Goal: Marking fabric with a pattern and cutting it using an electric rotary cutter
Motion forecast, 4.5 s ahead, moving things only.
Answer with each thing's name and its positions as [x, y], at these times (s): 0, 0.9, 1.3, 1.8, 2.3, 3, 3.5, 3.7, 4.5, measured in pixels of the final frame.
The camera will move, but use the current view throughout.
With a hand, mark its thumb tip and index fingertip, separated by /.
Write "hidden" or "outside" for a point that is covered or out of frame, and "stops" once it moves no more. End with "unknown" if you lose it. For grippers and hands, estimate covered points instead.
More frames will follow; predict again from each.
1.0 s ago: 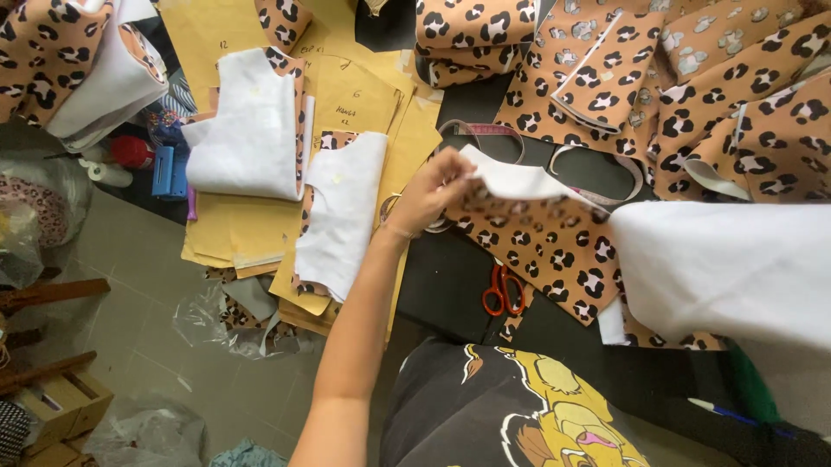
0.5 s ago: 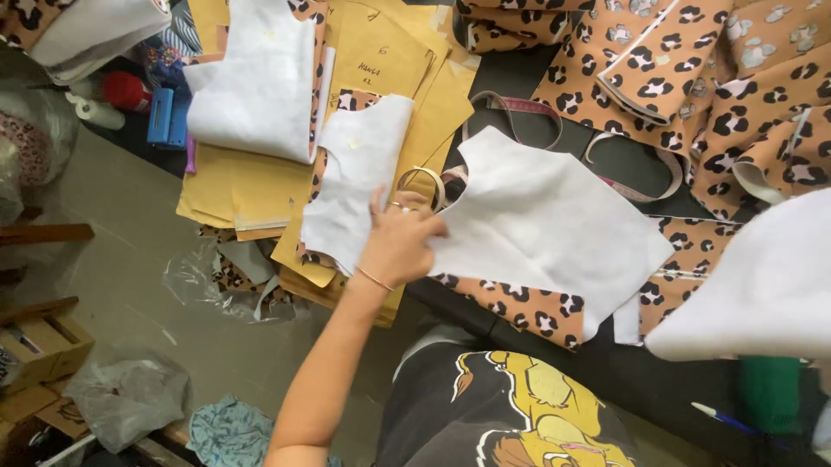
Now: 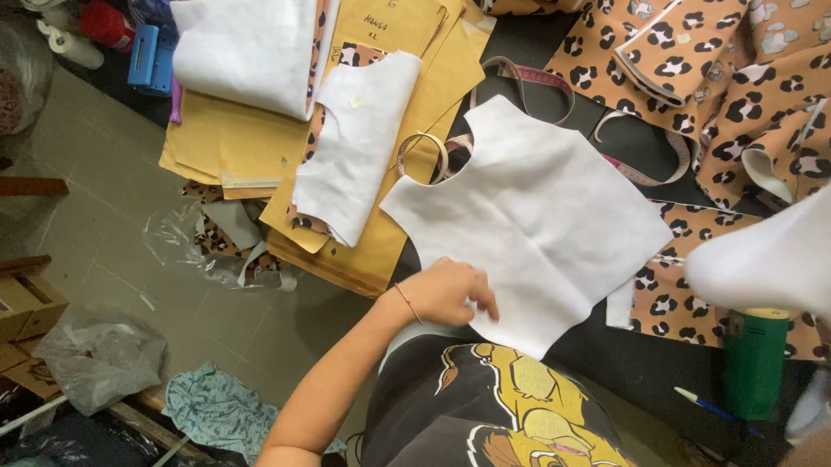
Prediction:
leopard-print bodice piece with white backing: [526, 223] [511, 315] hidden hidden hidden hidden hidden hidden hidden
leopard-print bodice piece with white backing: [769, 259] [530, 220] [525, 223] [530, 227] [521, 224] [540, 219] [449, 163] [462, 164] [462, 164]
leopard-print pocket piece with sticker: hidden hidden hidden outside outside [513, 235] [443, 179] [456, 177] [456, 177]
green electric rotary cutter: [756, 357] [756, 357] [756, 357] [756, 357] [756, 357] [756, 357] [825, 324] [825, 328] [708, 429]
small white-backed fabric scrap: [619, 306] [619, 306] [619, 306] [619, 306] [619, 306] [619, 306] [619, 306] [619, 306] [604, 319]
left hand: [473, 306]/[497, 310] [415, 238]/[415, 225] [430, 221]/[416, 194] [492, 257]/[491, 257] [443, 288]/[447, 279] [441, 222]/[424, 230] [374, 160]/[350, 118] [560, 251]/[569, 243] [580, 330]/[567, 310]
right hand: [740, 241]/[750, 257] [638, 231]/[640, 228] [636, 194]/[639, 178] outside outside [596, 323]/[592, 309] [730, 327]/[792, 315] [736, 324]/[795, 319] [653, 438]/[656, 423]

